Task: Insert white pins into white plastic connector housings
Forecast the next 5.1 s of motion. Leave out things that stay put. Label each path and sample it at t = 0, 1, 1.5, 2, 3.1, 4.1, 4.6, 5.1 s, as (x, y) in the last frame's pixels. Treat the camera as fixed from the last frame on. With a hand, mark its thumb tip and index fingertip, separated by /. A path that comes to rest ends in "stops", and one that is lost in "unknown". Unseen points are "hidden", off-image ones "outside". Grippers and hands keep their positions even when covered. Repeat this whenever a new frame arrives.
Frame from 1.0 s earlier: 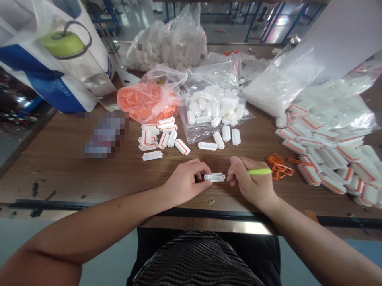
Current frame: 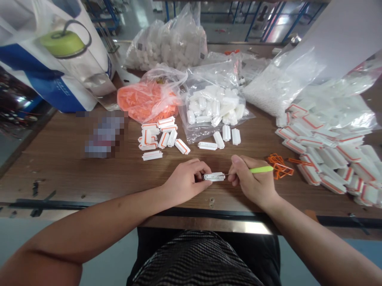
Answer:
green-handled tweezers: (251, 171) (248, 175) (255, 172) (253, 171) (254, 171) (256, 173) (253, 173) (243, 191)
right hand: (233, 156)/(232, 178) (230, 160)/(230, 181) (235, 156)/(233, 178) (234, 156)/(233, 178) (235, 157)/(234, 178) (236, 158)/(235, 180) (234, 158)/(233, 181) (225, 172)/(234, 192)

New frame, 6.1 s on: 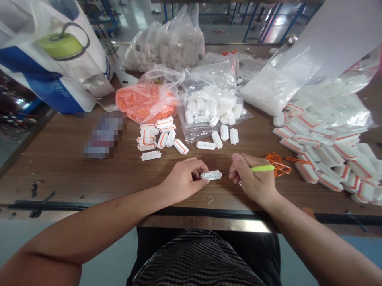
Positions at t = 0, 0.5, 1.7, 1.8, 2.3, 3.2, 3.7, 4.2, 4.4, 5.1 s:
green-handled tweezers: (252, 169) (252, 167) (250, 170) (252, 171) (251, 170) (247, 171) (253, 169) (247, 170) (243, 178) (251, 171)
right hand: (233, 155)/(233, 175) (233, 153)/(233, 174) (233, 154)/(232, 175) (234, 155)/(232, 176) (234, 154)/(233, 176) (228, 158)/(228, 178) (234, 154)/(233, 175) (229, 157)/(231, 178) (227, 162)/(229, 182) (232, 156)/(232, 177)

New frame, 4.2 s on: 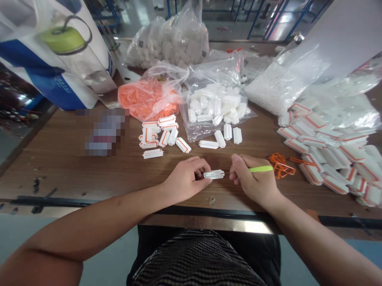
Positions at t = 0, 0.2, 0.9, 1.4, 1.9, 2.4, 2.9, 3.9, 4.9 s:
green-handled tweezers: (251, 170) (248, 178) (256, 171) (248, 176) (261, 168) (257, 168) (250, 177) (248, 182) (263, 172)
right hand: (233, 157)/(234, 178) (231, 161)/(232, 182) (236, 156)/(236, 177) (230, 162)/(232, 182) (241, 153)/(239, 177) (237, 152)/(237, 174) (232, 160)/(233, 181) (229, 166)/(233, 186) (240, 155)/(237, 177)

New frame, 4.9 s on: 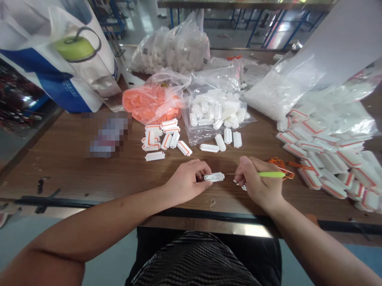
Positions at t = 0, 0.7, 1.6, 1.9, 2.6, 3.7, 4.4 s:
white plastic connector housing: (214, 177) (213, 178) (211, 168) (211, 167) (220, 163) (237, 177) (235, 173)
green-handled tweezers: (261, 175) (260, 175) (273, 150) (273, 150) (244, 139) stops
orange rectangular seal ring: hidden hidden hidden hidden (275, 175) (245, 185) (243, 178)
left hand: (209, 183)/(210, 179) (210, 183)/(210, 179) (208, 175)/(208, 165) (211, 171)/(211, 164) (226, 171)/(222, 166) (244, 190)/(239, 176) (243, 186)/(237, 173)
right hand: (240, 159)/(237, 180) (240, 158)/(237, 179) (254, 139)/(255, 154) (257, 145)/(258, 151) (283, 177)/(272, 175) (249, 177)/(241, 179) (246, 178)/(240, 179)

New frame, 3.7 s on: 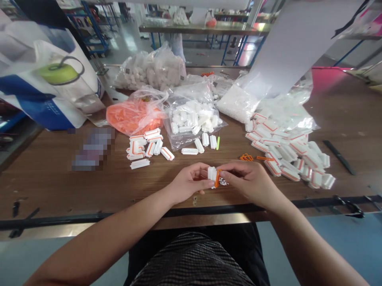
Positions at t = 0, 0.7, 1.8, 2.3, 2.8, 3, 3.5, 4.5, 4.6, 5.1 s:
orange rectangular seal ring: (217, 179) (216, 174) (216, 175) (215, 180) (213, 176) (213, 175) (210, 177) (208, 173) stops
left hand: (217, 184)/(214, 173) (216, 181)/(212, 171) (215, 182)/(213, 172) (216, 183)/(215, 174) (217, 185)/(214, 176) (216, 182)/(215, 175) (211, 168)/(211, 172) (210, 169)/(212, 168) (212, 173)/(214, 166) (213, 174)/(214, 160)
right hand: (220, 172)/(214, 174) (218, 173)/(214, 175) (217, 172)/(218, 178) (215, 174)/(216, 173) (212, 177)/(216, 175) (212, 177)/(214, 175) (215, 183)/(212, 181) (216, 186)/(212, 185) (217, 186)/(213, 186) (218, 185)/(216, 188)

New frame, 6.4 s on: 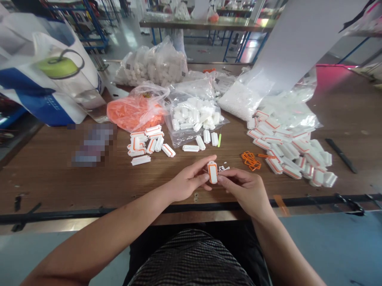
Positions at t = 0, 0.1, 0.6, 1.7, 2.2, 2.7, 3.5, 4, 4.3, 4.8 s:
white plastic connector housing: (213, 172) (213, 174) (213, 175) (210, 175) (210, 169) (208, 168) (210, 172) (215, 175) (174, 143) (151, 140)
orange rectangular seal ring: (213, 174) (213, 176) (213, 174) (210, 175) (210, 169) (208, 168) (210, 173) (215, 176) (174, 144) (151, 140)
left hand: (213, 176)/(219, 157) (214, 177)/(220, 158) (212, 172)/(221, 161) (211, 173)/(215, 163) (212, 175)/(214, 159) (212, 177)/(210, 159) (211, 171)/(213, 163) (217, 176)/(216, 169) (173, 141)/(170, 140) (88, 113)/(77, 108)
right hand: (217, 177)/(215, 175) (218, 177)/(214, 173) (218, 174)/(213, 175) (213, 176)/(210, 169) (212, 175)/(212, 163) (212, 176)/(209, 167) (214, 170)/(210, 170) (212, 179)/(208, 172) (233, 169)/(231, 165) (247, 163)/(248, 163)

